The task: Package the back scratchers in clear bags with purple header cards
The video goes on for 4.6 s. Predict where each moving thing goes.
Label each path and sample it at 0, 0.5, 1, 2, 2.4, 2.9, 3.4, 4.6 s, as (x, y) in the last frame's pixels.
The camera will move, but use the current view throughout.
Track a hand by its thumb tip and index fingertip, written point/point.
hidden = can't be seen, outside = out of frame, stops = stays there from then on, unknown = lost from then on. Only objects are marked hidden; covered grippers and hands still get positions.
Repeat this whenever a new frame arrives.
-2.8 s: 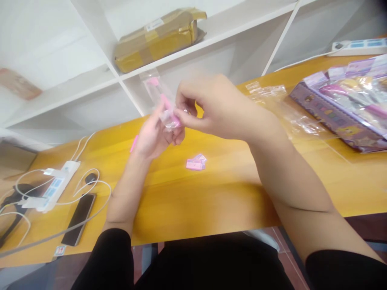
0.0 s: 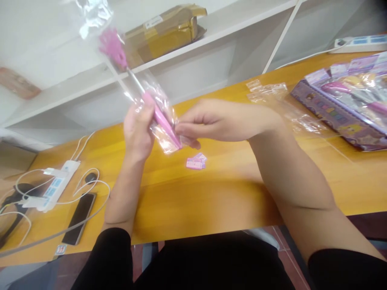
pink back scratcher in clear bag: (140, 89) (157, 142) (172, 145) stops
purple header card: hidden hidden hidden hidden hidden (198, 147) (197, 149) (178, 92)
small pile of purple cards: (197, 161) (197, 161) (197, 161) (197, 156) (195, 148) stops
left hand: (143, 91)/(160, 102) (139, 84)/(144, 93) (177, 99)/(176, 112) (177, 100)/(178, 112) (180, 103)/(172, 109) (175, 98)/(167, 110) (174, 96)/(167, 115) (165, 94)/(167, 110)
right hand: (173, 134)/(193, 146) (178, 167)/(181, 169) (181, 169)/(183, 163) (186, 161)/(188, 155) (185, 153)/(191, 147) (195, 143)/(200, 144) (192, 147)/(191, 147) (175, 99)/(171, 96)

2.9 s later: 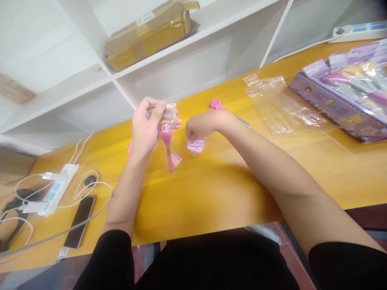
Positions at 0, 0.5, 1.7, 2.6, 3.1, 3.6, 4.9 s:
purple header card: (196, 146) (194, 147) (171, 91) (164, 88) (166, 98) (167, 97) (161, 117)
left hand: (168, 97)/(162, 109) (167, 95)/(161, 115) (157, 93)/(161, 110) (148, 95)/(164, 109) (143, 93)/(163, 107) (145, 93)/(160, 106) (139, 93)/(159, 109)
right hand: (192, 142)/(197, 143) (189, 146)/(189, 145) (168, 98)/(164, 95) (167, 90)/(177, 89) (164, 94)/(171, 90) (168, 101)/(170, 89) (161, 117)/(166, 115)

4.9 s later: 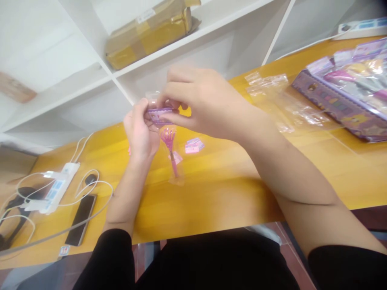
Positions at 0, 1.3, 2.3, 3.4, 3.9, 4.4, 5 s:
pink back scratcher in clear bag: (171, 149) (172, 164) (175, 160) (179, 147) (179, 144) stops
purple header card: (161, 116) (167, 123) (168, 122) (174, 110) (181, 110) (181, 109) (176, 106)
left hand: (140, 91)/(160, 108) (158, 103)/(165, 106) (150, 100)/(161, 104) (179, 145)/(181, 133) (181, 142)/(181, 134) (182, 142)/(181, 135) (181, 139)/(179, 130)
right hand: (162, 115)/(167, 114) (158, 131)/(171, 122) (160, 118)/(166, 113) (177, 114)/(183, 110) (226, 103)/(228, 98) unknown

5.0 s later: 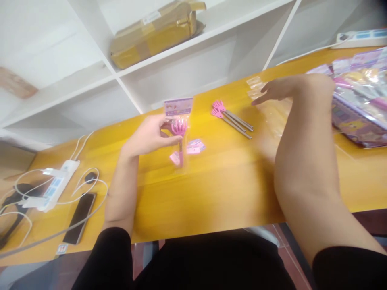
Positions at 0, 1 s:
pink back scratcher in clear bag: (180, 142) (145, 97)
purple header card: (179, 106) (72, 75)
left hand: (183, 139)/(181, 131) (116, 86)/(105, 90)
right hand: (251, 102)/(261, 91) (206, 118)/(186, 102)

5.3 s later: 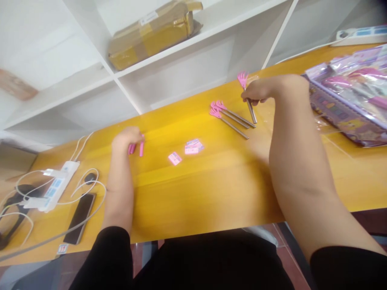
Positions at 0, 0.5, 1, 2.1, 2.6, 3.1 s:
telescopic metal back scratcher with pink claw: (249, 100) (231, 56) (215, 48) (207, 48) (213, 52) (207, 57)
pink handle grip: hidden (157, 125) (161, 124) (147, 109) (151, 121) (148, 121)
right hand: (239, 98)/(248, 102) (225, 40)/(218, 59) (216, 29)/(201, 58) (215, 24)/(194, 46) (216, 24)/(193, 54) (216, 32)/(187, 61)

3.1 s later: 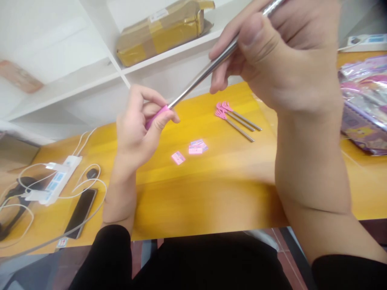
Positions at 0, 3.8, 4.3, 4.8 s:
telescopic metal back scratcher with pink claw: (225, 53) hidden (210, 37) (211, 63)
pink handle grip: (157, 118) hidden (49, 95) (148, 97)

